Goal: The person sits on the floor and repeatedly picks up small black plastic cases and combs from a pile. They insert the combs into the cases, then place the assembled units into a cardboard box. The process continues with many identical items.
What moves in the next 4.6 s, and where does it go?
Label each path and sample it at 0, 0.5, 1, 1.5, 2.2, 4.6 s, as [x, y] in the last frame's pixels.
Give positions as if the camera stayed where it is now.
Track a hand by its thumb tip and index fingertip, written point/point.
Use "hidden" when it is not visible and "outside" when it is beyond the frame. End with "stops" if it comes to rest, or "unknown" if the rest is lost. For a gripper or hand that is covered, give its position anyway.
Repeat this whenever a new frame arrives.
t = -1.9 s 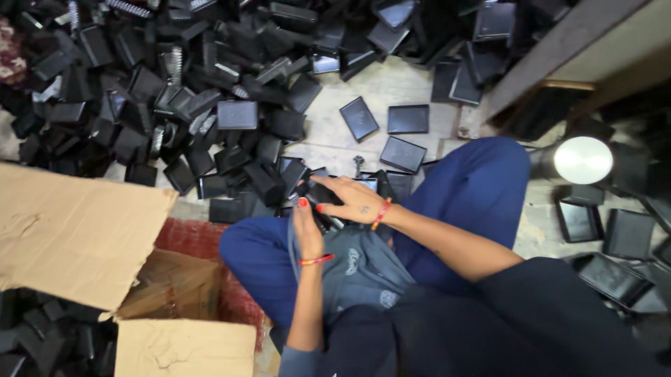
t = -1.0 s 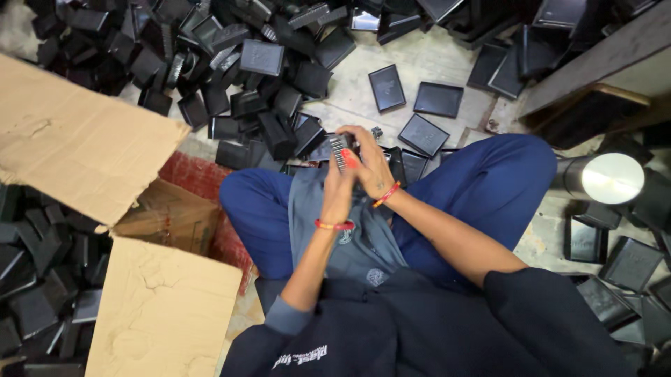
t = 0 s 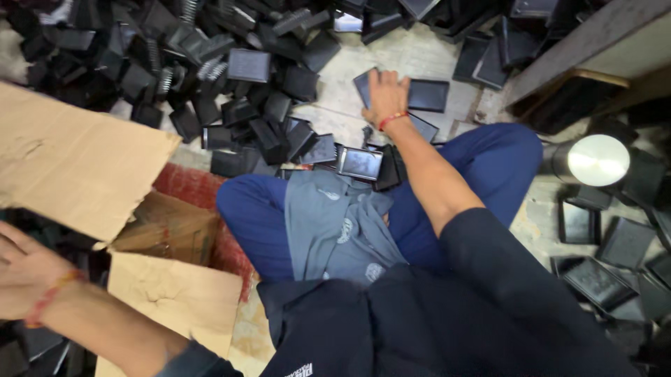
black plastic case half: [369, 87] [404, 117] [398, 121] [314, 154] [338, 162] hidden
black plastic case half: [421, 128] [421, 128] [407, 130] [323, 156] [341, 165] hidden
black plastic case half: [427, 95] [427, 95] [427, 95] [427, 95] [427, 95] [389, 108]
left hand: outside [321, 155]/[317, 135] [332, 167]/[332, 152] [292, 156]/[290, 144] [321, 160]/[316, 143] outside/[275, 347]
right hand: [359, 110]/[371, 69] [405, 146]/[398, 109] [393, 136]/[395, 101] [328, 167]/[329, 139] [334, 155]/[328, 135] [393, 130]/[383, 89]

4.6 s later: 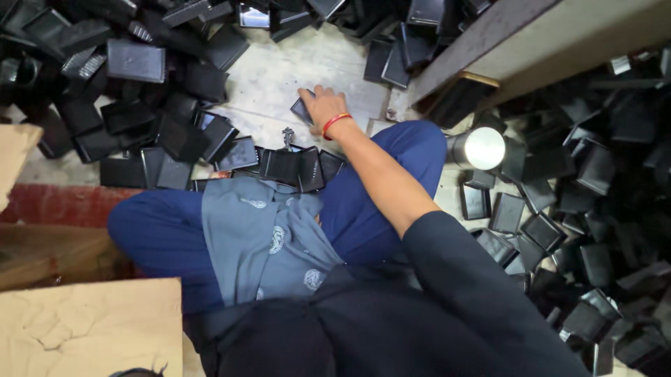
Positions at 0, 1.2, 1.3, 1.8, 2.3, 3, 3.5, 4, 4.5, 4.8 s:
black plastic case half: [307, 108] [294, 99] [280, 110] [282, 130] [255, 152] [254, 152] [256, 154] [247, 163] hidden hidden
black ribbed case half: hidden [297, 72] [259, 96] [228, 159] [248, 156] [249, 154] [254, 154] [247, 160] hidden hidden
left hand: outside outside [272, 268]/[244, 221] [224, 157]/[209, 119] [231, 154]/[240, 143] [258, 164]/[237, 146] [248, 178]/[236, 157] [240, 180]/[227, 163] outside [80, 227]/[58, 201]
right hand: [314, 130]/[299, 89] [291, 106]/[297, 74] [287, 112]/[280, 91] [301, 128]/[262, 105] [260, 155]/[247, 122] [264, 155]/[254, 124] [270, 153]/[266, 130] [262, 152]/[260, 128] outside/[439, 371] [525, 335]/[492, 295]

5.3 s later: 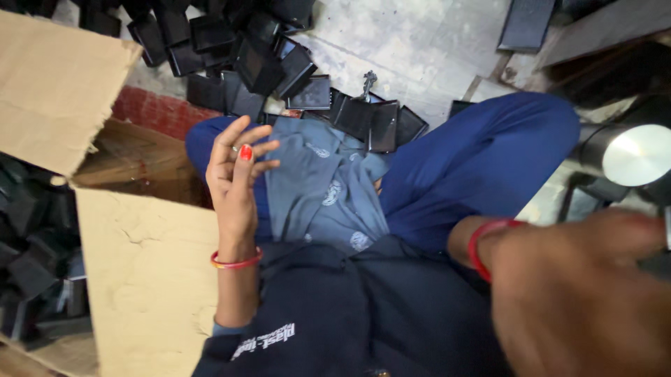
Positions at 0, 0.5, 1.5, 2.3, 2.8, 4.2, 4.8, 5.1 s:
black ribbed case half: hidden hidden hidden hidden hidden hidden outside [369, 64]
black plastic case half: hidden hidden hidden hidden hidden [374, 23] [423, 28] [423, 28]
left hand: [247, 146]/[244, 117] [270, 151]/[268, 123] [281, 159]/[282, 131] [306, 161]/[253, 114] [336, 159]/[311, 113] [279, 145]/[301, 120] [279, 147]/[303, 124] [285, 138]/[302, 116]

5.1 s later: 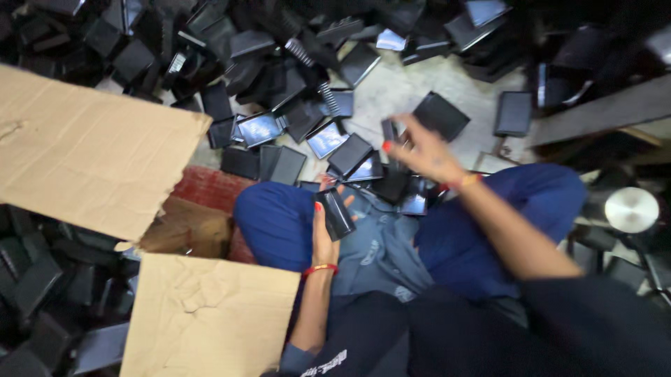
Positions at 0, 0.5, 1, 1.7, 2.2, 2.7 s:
black plastic case half: [335, 214] [351, 199] [351, 191] [379, 210] [56, 251] hidden
black ribbed case half: [393, 141] [358, 190] [357, 189] [382, 209] [61, 251] hidden
black plastic case half: [440, 116] [440, 116] [440, 116] [440, 116] [428, 111] [380, 131]
left hand: [318, 204]/[328, 184] [335, 180]/[338, 162] [337, 177]/[333, 158] [387, 215]/[372, 185] [59, 271]/[56, 242] [363, 187]/[328, 159]
right hand: [387, 148]/[391, 118] [359, 194]/[353, 164] [362, 193]/[356, 166] [379, 177]/[391, 180] [413, 125]/[425, 101] [384, 156]/[384, 129]

